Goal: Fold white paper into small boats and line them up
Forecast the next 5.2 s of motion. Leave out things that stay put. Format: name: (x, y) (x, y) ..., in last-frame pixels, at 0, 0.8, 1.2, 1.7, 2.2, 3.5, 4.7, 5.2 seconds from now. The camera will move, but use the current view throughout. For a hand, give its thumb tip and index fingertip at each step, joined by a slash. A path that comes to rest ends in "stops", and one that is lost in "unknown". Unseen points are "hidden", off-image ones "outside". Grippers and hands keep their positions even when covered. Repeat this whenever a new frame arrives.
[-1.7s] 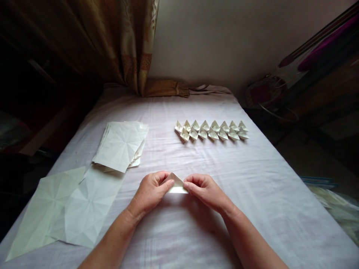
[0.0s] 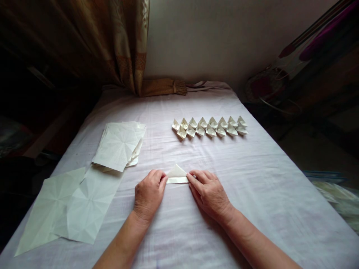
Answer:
left hand: (164, 177)/(164, 180) (161, 182)/(164, 184) (169, 186)/(164, 184) (167, 177)/(165, 181) (166, 175)/(166, 175) (165, 179)/(168, 180) (171, 177)/(173, 176) (170, 176)/(172, 177)
right hand: (191, 183)/(186, 175) (189, 184)/(188, 179) (189, 180)/(187, 178) (189, 175)/(187, 177) (190, 173)/(187, 175) (192, 176)/(190, 174) (188, 173)/(187, 175) (189, 173)/(187, 169)

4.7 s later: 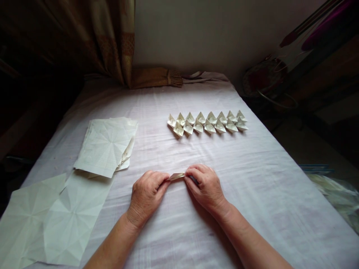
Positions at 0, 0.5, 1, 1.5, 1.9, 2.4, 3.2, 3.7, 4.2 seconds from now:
small folded white paper: (177, 176) (176, 177) (175, 177) (176, 174) (174, 173) (175, 170) (175, 171) stops
left hand: (167, 181)/(170, 180) (167, 180)/(169, 180) (166, 181)/(169, 180) (165, 179)/(166, 176) (161, 174)/(159, 176) (164, 178)/(162, 176) (162, 176)/(163, 183) stops

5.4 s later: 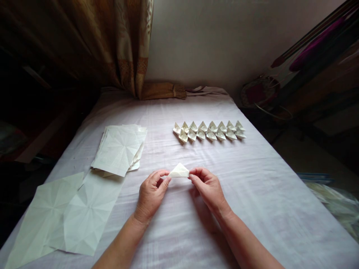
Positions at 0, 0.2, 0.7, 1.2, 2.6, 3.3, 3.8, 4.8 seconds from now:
small folded white paper: (179, 172) (179, 172) (179, 172) (178, 173) (170, 173) (168, 172) (171, 177) (175, 187)
left hand: (168, 177)/(170, 176) (168, 178)/(169, 172) (169, 179)/(171, 175) (170, 179)/(171, 175) (164, 177)/(167, 172) (173, 179)/(173, 176) (177, 182)/(173, 176) (176, 183)/(175, 178)
right hand: (189, 175)/(190, 175) (188, 175)/(188, 176) (187, 177)/(185, 174) (187, 176)/(185, 173) (181, 178)/(172, 174) (177, 180)/(170, 178) (185, 177)/(177, 173) (177, 184)/(176, 187)

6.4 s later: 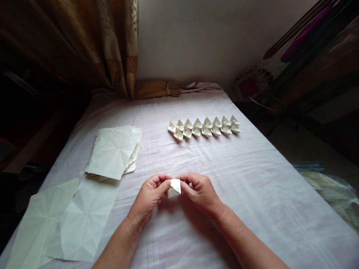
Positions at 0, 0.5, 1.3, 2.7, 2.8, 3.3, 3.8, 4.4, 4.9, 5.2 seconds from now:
small folded white paper: (174, 188) (176, 190) (176, 192) (177, 195) (177, 194) (177, 193) (172, 181) (166, 174) stops
left hand: (174, 181)/(171, 181) (177, 185)/(173, 182) (177, 187)/(173, 183) (176, 187)/(173, 183) (176, 186)/(173, 184) (174, 183)/(174, 189) (169, 178)/(167, 173) (161, 174)/(161, 170) (157, 194)/(166, 182) (158, 194)/(166, 182)
right hand: (180, 183)/(174, 184) (179, 184)/(180, 189) (180, 182)/(180, 191) (177, 188)/(185, 195) (179, 186)/(185, 193) (178, 183)/(181, 190) (179, 175)/(177, 179) (170, 187)/(163, 182) (170, 187)/(165, 182) (168, 184)/(164, 176)

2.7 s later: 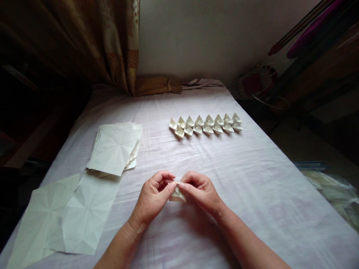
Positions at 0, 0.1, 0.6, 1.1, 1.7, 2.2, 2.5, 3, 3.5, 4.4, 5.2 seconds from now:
small folded white paper: (178, 192) (178, 190) (177, 190) (172, 179) (166, 171) (165, 172) (165, 171) (165, 172) (167, 172) (170, 173) (170, 173)
left hand: (177, 184)/(174, 180) (177, 183)/(174, 181) (175, 180)/(175, 186) (170, 175)/(167, 170) (162, 171)/(162, 167) (157, 191)/(166, 179) (159, 190)/(167, 179) (162, 190)/(168, 180) (161, 191)/(167, 181) (168, 196)/(172, 182) (171, 196)/(171, 186)
right hand: (178, 185)/(186, 192) (180, 183)/(186, 190) (179, 180)/(182, 187) (180, 172)/(178, 176) (170, 184)/(164, 179) (171, 184)/(165, 178) (169, 181)/(165, 173) (170, 171)/(166, 162) (172, 189)/(167, 179) (178, 186)/(173, 175) (175, 184)/(176, 167)

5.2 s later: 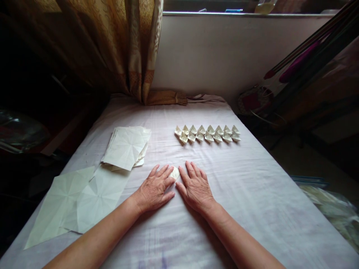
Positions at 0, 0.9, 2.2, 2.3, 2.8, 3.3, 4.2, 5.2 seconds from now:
left hand: (174, 193)/(174, 184) (172, 195)/(176, 180) (173, 194)/(175, 181) (173, 194)/(175, 181) (173, 195)/(175, 181) (173, 194)/(175, 180) (173, 195)/(175, 184) (167, 188)/(173, 180)
right hand: (178, 183)/(179, 168) (177, 190)/(173, 177) (182, 188)/(179, 170) (182, 188)/(180, 170) (177, 188)/(177, 170) (175, 187)/(174, 167) (174, 180)/(171, 167) (177, 179)/(175, 172)

